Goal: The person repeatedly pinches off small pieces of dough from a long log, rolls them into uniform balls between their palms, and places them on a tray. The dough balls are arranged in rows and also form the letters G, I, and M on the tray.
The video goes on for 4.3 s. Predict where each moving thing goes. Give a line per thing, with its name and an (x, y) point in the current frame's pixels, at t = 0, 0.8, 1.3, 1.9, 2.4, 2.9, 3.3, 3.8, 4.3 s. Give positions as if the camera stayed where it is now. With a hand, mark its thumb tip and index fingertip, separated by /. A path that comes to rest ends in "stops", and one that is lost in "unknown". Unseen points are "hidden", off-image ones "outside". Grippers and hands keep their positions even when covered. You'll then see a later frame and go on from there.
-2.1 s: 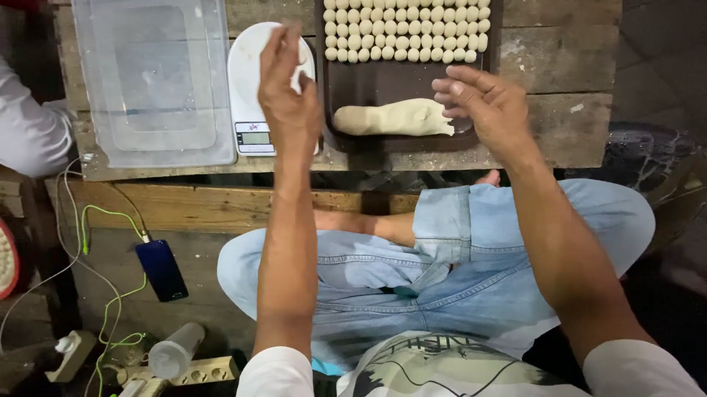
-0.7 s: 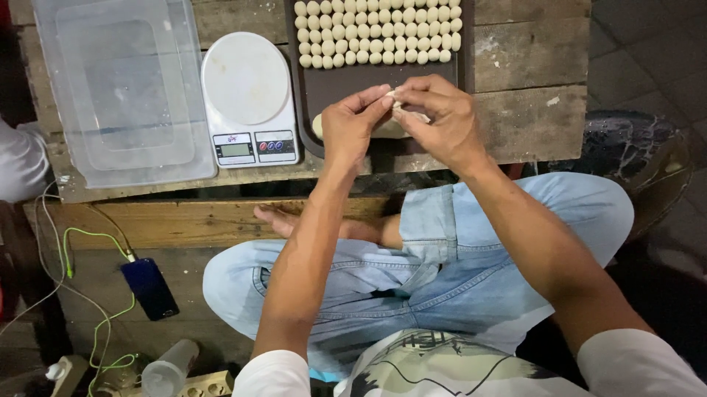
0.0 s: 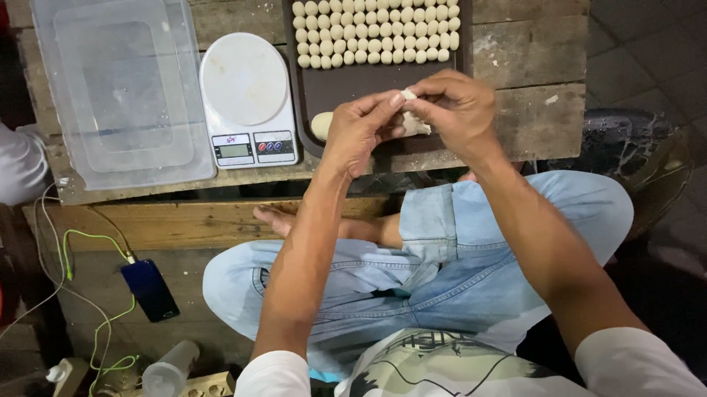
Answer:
small dough ball: (407, 97) (405, 100) (408, 105) (400, 103) (397, 107) (393, 112) (391, 115) (469, 38) (465, 30)
left hand: (398, 100)/(404, 95) (404, 104)/(405, 89) (398, 105)/(405, 102) (406, 118)/(412, 113) (424, 114)/(444, 92) (410, 97)/(428, 59) (361, 80)/(406, 58) (366, 87)/(390, 73) (390, 89)/(403, 78)
right hand: (405, 101)/(411, 92) (408, 104)/(413, 90) (414, 110)/(422, 97) (424, 95)/(417, 63) (434, 97)/(449, 28) (440, 90)/(457, 41) (407, 105)/(416, 73) (468, 41)/(473, 39) (469, 26)/(477, 29)

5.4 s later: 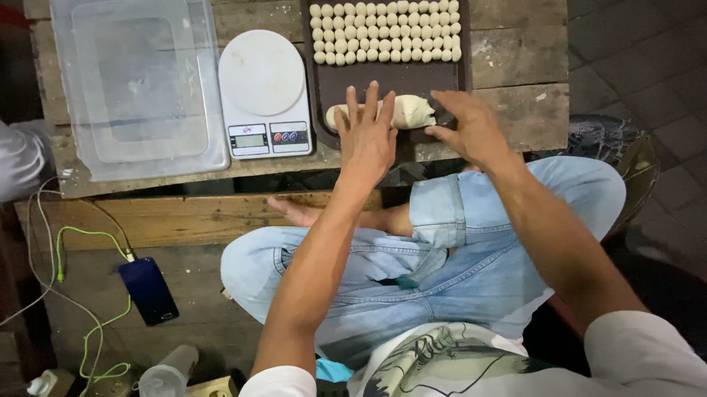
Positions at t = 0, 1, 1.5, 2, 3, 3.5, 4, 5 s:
long dough log: (381, 114) (373, 114) (369, 114) (446, 190) (490, 321) (424, 204) (399, 159) (404, 155)
left hand: (395, 125)/(386, 92) (373, 124)/(371, 86) (372, 136)/(357, 83) (413, 215)/(409, 160) (460, 321)/(475, 261) (386, 208)/(389, 179) (368, 171)/(370, 143) (388, 170)/(394, 134)
right hand: (427, 128)/(433, 94) (381, 130)/(377, 99) (376, 128)/(389, 90) (423, 181)/(416, 174) (432, 297)/(430, 286) (415, 222)/(413, 193) (407, 167)/(403, 152) (390, 173)/(401, 130)

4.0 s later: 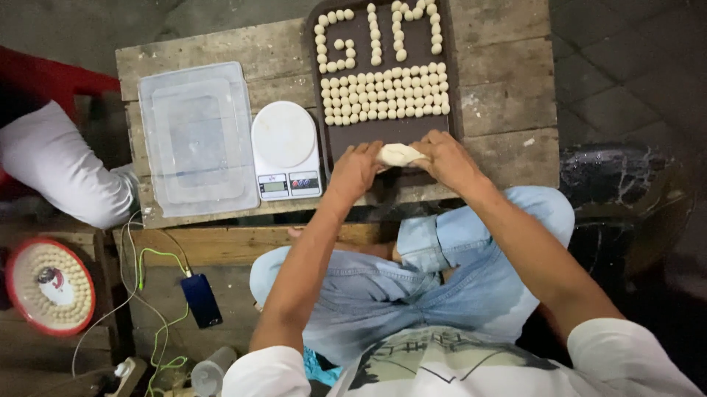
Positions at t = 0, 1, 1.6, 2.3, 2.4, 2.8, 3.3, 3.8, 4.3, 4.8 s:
left hand: (378, 168)/(379, 142) (395, 166)/(400, 132) (400, 162)/(396, 139) (394, 164)/(386, 139) (393, 163)/(389, 136) (403, 176)/(383, 154) (401, 174)/(392, 141) (394, 171)/(375, 153) (398, 179)/(393, 149) (396, 168)/(389, 145)
right hand: (413, 163)/(409, 149) (394, 168)/(404, 128) (418, 159)/(409, 139) (397, 159)/(401, 137) (400, 158)/(402, 138) (399, 167)/(413, 148) (403, 163)/(405, 137) (412, 165)/(420, 145) (396, 174)/(405, 145) (398, 167)/(402, 145)

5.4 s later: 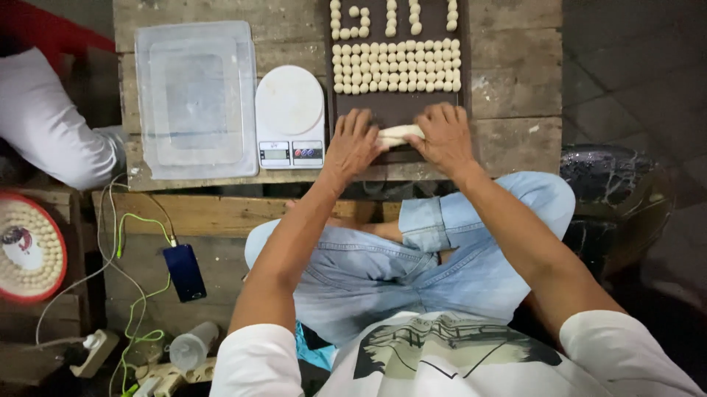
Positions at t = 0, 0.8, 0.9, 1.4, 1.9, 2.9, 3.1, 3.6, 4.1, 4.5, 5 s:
long dough log: (399, 135) (401, 133) (400, 132) (399, 126) (397, 119) (397, 126) (401, 134) (397, 141) (398, 148) (394, 148) (396, 154)
left hand: (387, 151)/(376, 132) (400, 159)/(396, 120) (402, 161)/(395, 117) (404, 168)/(396, 112) (403, 166)/(394, 108) (373, 139)/(384, 116) (377, 141)/(380, 124) (389, 158)/(391, 134) (372, 159)/(378, 136) (390, 157)/(382, 130) (397, 173)/(392, 142)
right hand: (405, 139)/(422, 125) (397, 149)/(407, 117) (397, 146)/(407, 113) (392, 134)/(409, 104) (389, 132)/(408, 100) (420, 143)/(413, 120) (428, 137)/(422, 126) (406, 155)/(406, 131) (424, 156)/(420, 139) (394, 156)/(398, 135) (406, 169)/(407, 143)

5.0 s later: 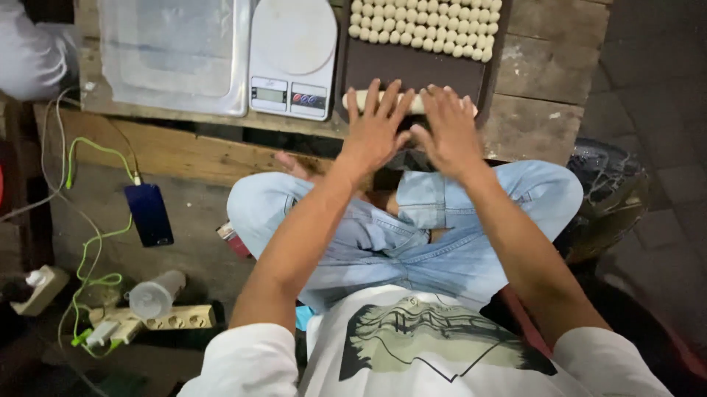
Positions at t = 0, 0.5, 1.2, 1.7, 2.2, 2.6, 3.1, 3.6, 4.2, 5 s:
left hand: (406, 126)/(407, 88) (408, 114)/(420, 84) (389, 116)/(393, 78) (391, 109)/(395, 80) (388, 111)/(386, 81) (406, 108)/(414, 91) (413, 112)/(418, 99) (398, 115)/(405, 90) (394, 113)/(403, 93) (414, 121)/(422, 93)
right hand: (420, 123)/(425, 92) (444, 114)/(444, 88) (458, 116)/(460, 87) (462, 117)/(468, 90) (453, 117)/(453, 96) (430, 114)/(429, 92) (426, 118)/(424, 96) (429, 117)/(431, 96) (425, 117)/(426, 99) (456, 122)/(463, 111)

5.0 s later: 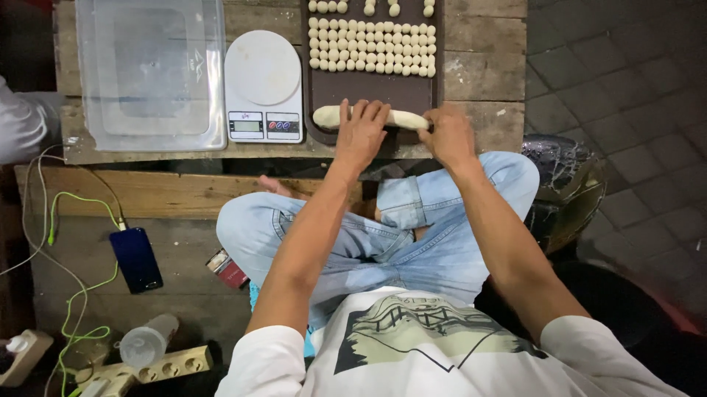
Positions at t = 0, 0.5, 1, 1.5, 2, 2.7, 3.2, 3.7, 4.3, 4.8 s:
long dough log: (376, 117) (372, 119) (372, 116) (367, 114) (367, 114) (365, 115) (365, 136) (365, 121) (367, 107) (367, 107)
small dough piece: hidden hidden (414, 128) (413, 118) (355, 98) (272, 69) (272, 69) (272, 69) (272, 69) (269, 75)
left hand: (383, 134)/(385, 107) (415, 134)/(418, 123) (416, 135)/(420, 121) (413, 130)/(412, 119) (267, 72)/(267, 66) (404, 134)/(409, 120) (399, 136)/(408, 126) (400, 135)/(400, 129) (353, 126)/(354, 123) (266, 79)/(257, 72)
right hand: (420, 128)/(424, 118) (421, 132)/(424, 126) (413, 133)/(419, 126) (412, 132)/(419, 112) (425, 128)/(427, 120) (416, 131)/(419, 119) (422, 138)/(424, 139) (412, 130)/(416, 126) (378, 142)/(376, 123) (381, 149)/(379, 140)

